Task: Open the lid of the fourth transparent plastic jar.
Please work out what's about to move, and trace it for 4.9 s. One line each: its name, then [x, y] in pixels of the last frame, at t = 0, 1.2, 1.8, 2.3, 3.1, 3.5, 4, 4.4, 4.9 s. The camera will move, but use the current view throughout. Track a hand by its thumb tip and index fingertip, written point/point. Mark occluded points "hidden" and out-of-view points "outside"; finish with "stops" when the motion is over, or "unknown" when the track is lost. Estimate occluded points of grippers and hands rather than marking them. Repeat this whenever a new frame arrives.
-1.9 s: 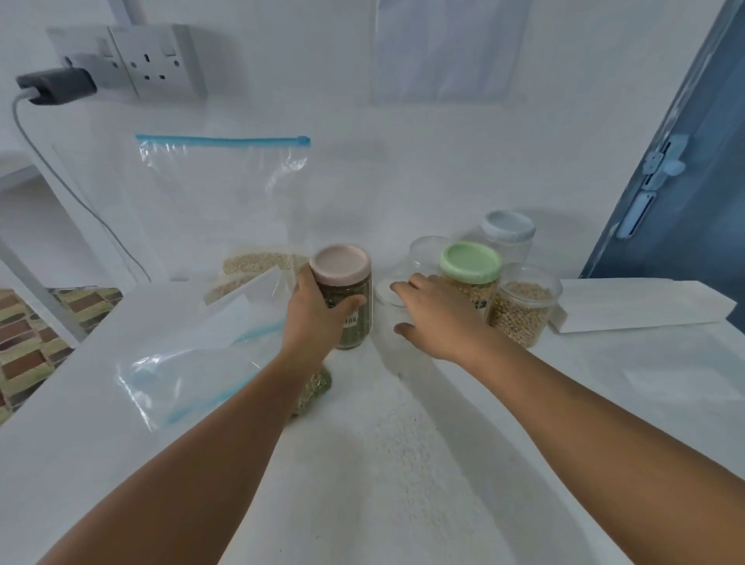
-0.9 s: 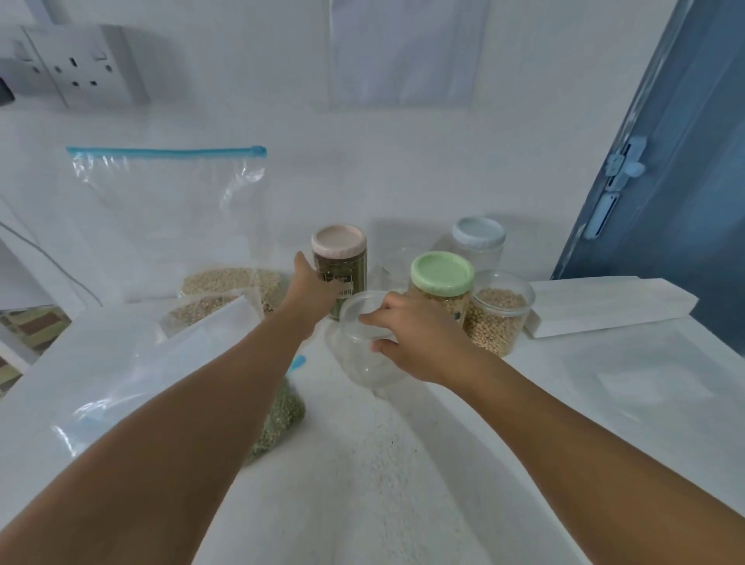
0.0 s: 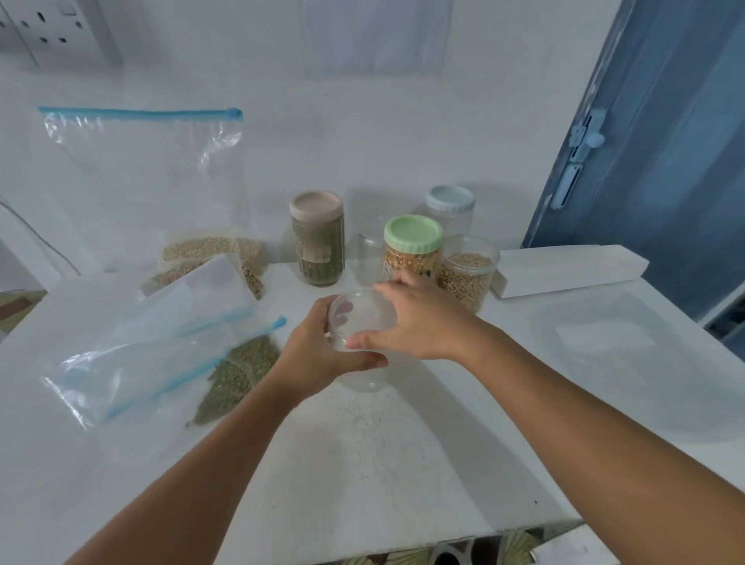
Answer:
clear plastic jar: [363, 343] [389, 361] [386, 361] [384, 361] [391, 362] [399, 363] [401, 364] [404, 368] [399, 341]
clear round lid: [362, 318] [397, 332] [395, 333] [393, 333] [456, 304] [469, 367] [463, 368] stops
left hand: [388, 365]/[353, 301] [405, 388]/[391, 319] [406, 388]/[391, 317] [405, 387]/[390, 316] [408, 390]/[389, 319] [410, 389]/[389, 317] [407, 389]/[389, 319] [407, 399]/[394, 323] [242, 366]/[242, 335]
right hand: [345, 340]/[373, 283] [372, 347]/[398, 299] [368, 361]/[385, 298] [373, 367]/[382, 286] [437, 343]/[463, 278] [458, 397]/[492, 342] [446, 387]/[470, 321] [412, 382]/[416, 310] [344, 314]/[341, 290]

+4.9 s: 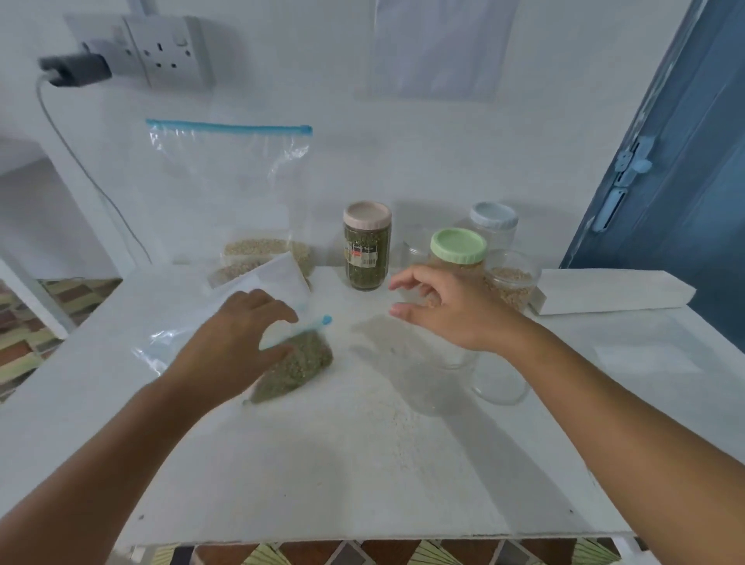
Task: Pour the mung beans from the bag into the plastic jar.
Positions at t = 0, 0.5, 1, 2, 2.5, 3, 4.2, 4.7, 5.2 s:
clear plastic jar: [448, 330] [431, 363] stops
blue-zip bag for mung beans: [250, 324] [250, 324] [244, 327] [259, 274] [266, 270] [265, 275] [298, 254] [311, 270] [309, 256]
left hand: [295, 350]/[296, 322] [177, 346]/[170, 338] [200, 318]/[165, 310] [169, 186]/[150, 159] [186, 177]/[144, 132] [232, 189]/[201, 120] [194, 316]/[203, 293] [220, 336]/[236, 319] [199, 278]/[205, 264]
right hand: [391, 308]/[389, 286] [264, 305]/[296, 269] [319, 286]/[322, 287] [357, 182]/[355, 177] [368, 191]/[391, 170] [296, 217]/[274, 215] [358, 181]/[333, 173] [384, 217]/[368, 204] [409, 221]/[397, 205]

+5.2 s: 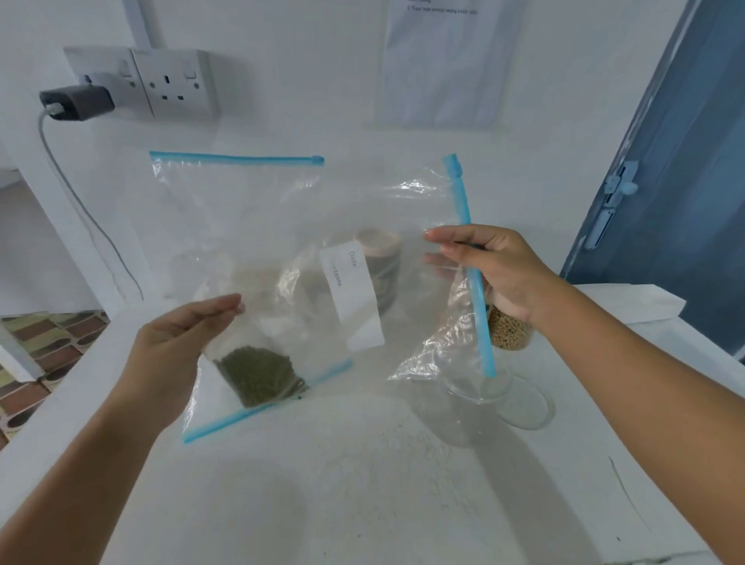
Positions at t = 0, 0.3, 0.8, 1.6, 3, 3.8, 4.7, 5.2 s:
blue-zip bag for mung beans: [347, 291] [358, 263] [370, 261] [387, 239] [401, 224] [408, 226] [403, 216] [407, 216]
left hand: [229, 318]/[235, 303] [242, 261]/[248, 243] [254, 241]/[261, 223] [294, 189]/[288, 162] [303, 141]/[315, 119] [339, 136]/[348, 111] [331, 111]/[347, 82] [344, 110]/[353, 83]
right hand: [443, 252]/[432, 236] [463, 248]/[455, 224] [473, 282]/[463, 251] [487, 276]/[478, 255] [496, 278]/[485, 257] [493, 289]/[486, 270] stops

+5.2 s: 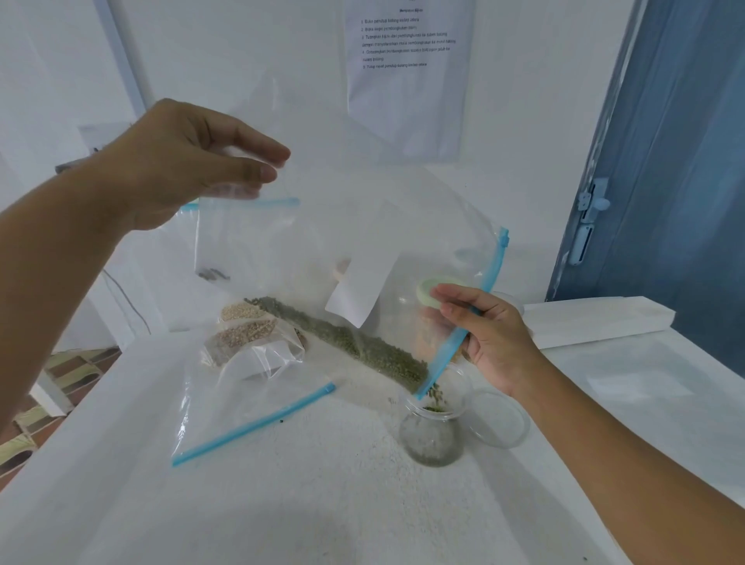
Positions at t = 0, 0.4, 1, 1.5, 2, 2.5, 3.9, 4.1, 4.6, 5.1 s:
blue-zip bag for mung beans: [347, 250] [348, 251] [351, 251] [345, 244] [354, 252] [361, 257] [362, 266] [364, 274] [365, 283] [370, 283]
left hand: [272, 171]/[283, 148] [274, 173]/[284, 150] [277, 175]/[287, 151] [269, 164]/[279, 140] [265, 185]/[289, 158] [275, 196]/[299, 165] [276, 201]/[303, 189] [268, 221]/[293, 204] [270, 245]/[286, 225] [262, 326]/[273, 315]
right hand: [444, 310]/[436, 292] [444, 311]/[436, 293] [444, 312]/[436, 294] [440, 305]/[432, 288] [444, 312]/[436, 295] [449, 312]/[443, 296] [441, 322]/[433, 301] stops

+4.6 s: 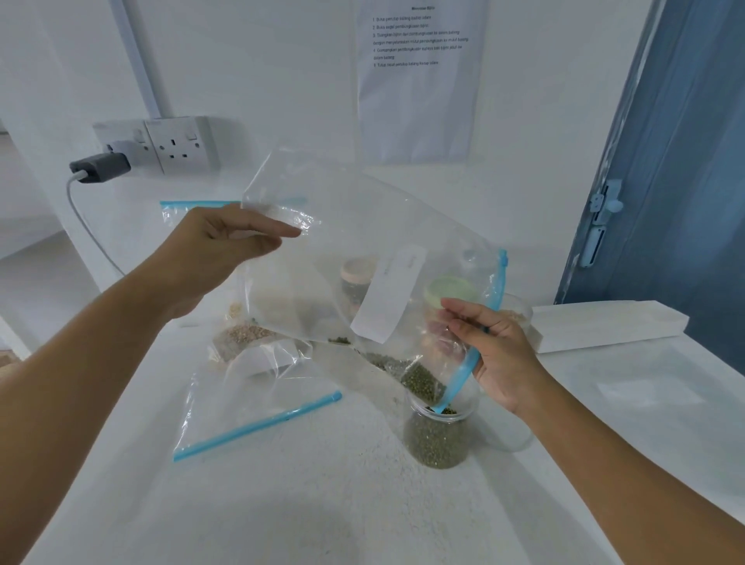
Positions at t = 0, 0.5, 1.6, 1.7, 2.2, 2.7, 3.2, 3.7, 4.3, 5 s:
blue-zip bag for mung beans: [372, 283] [377, 283] [388, 272] [389, 273] [390, 276] [402, 258] [400, 250] [409, 246] [406, 266] [414, 285]
left hand: [279, 244]/[295, 224] [270, 324]/[280, 313] [276, 273]/[288, 255] [278, 274]/[285, 247] [371, 349]/[378, 328] [366, 328]/[374, 310] [362, 310]/[372, 296] [374, 315]/[374, 297] [374, 315]/[378, 297] [379, 319]/[396, 306]
right hand: [451, 324]/[442, 303] [452, 327]/[444, 306] [463, 330]/[459, 309] [463, 331]/[459, 309] [462, 332]/[456, 310] [472, 324]/[467, 303] [473, 313]/[469, 290] [476, 323]/[469, 303] [479, 325]/[474, 305] [456, 350]/[457, 319]

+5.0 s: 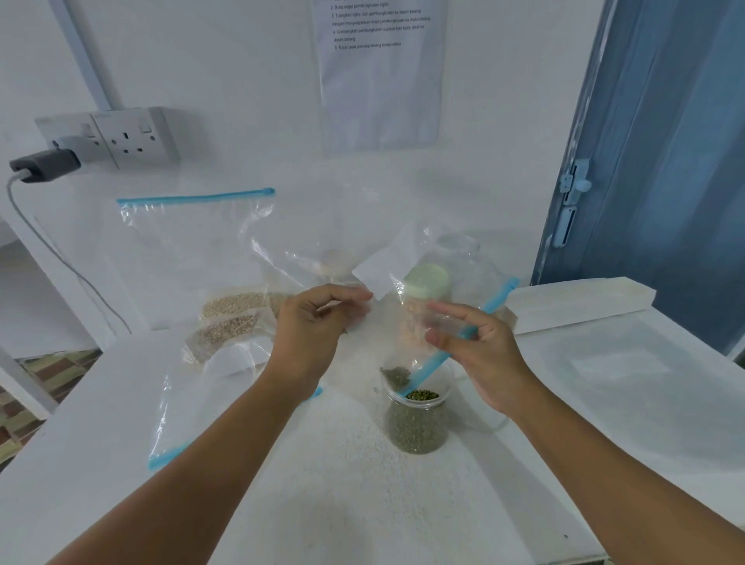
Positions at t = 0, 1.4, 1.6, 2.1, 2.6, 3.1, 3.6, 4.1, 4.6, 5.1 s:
blue-zip bag for mung beans: [384, 274] [399, 294] [399, 294] [403, 294] [402, 293] [403, 292] [400, 289] [387, 285] [394, 346] [327, 372]
left hand: [350, 310]/[366, 296] [405, 353]/[409, 341] [404, 351]/[411, 341] [411, 354]/[418, 340] [416, 357]/[418, 339] [414, 346]/[413, 333] [386, 329]/[388, 305] [328, 321]/[355, 288] [355, 215]/[365, 237] [311, 270]/[316, 296]
right hand: [429, 336]/[429, 305] [437, 328]/[440, 314] [435, 333]/[440, 314] [437, 332]/[444, 312] [438, 329]/[444, 308] [437, 329]/[441, 310] [465, 309]/[462, 285] [453, 283]/[443, 256] [418, 264]/[401, 247] [397, 272]/[378, 267]

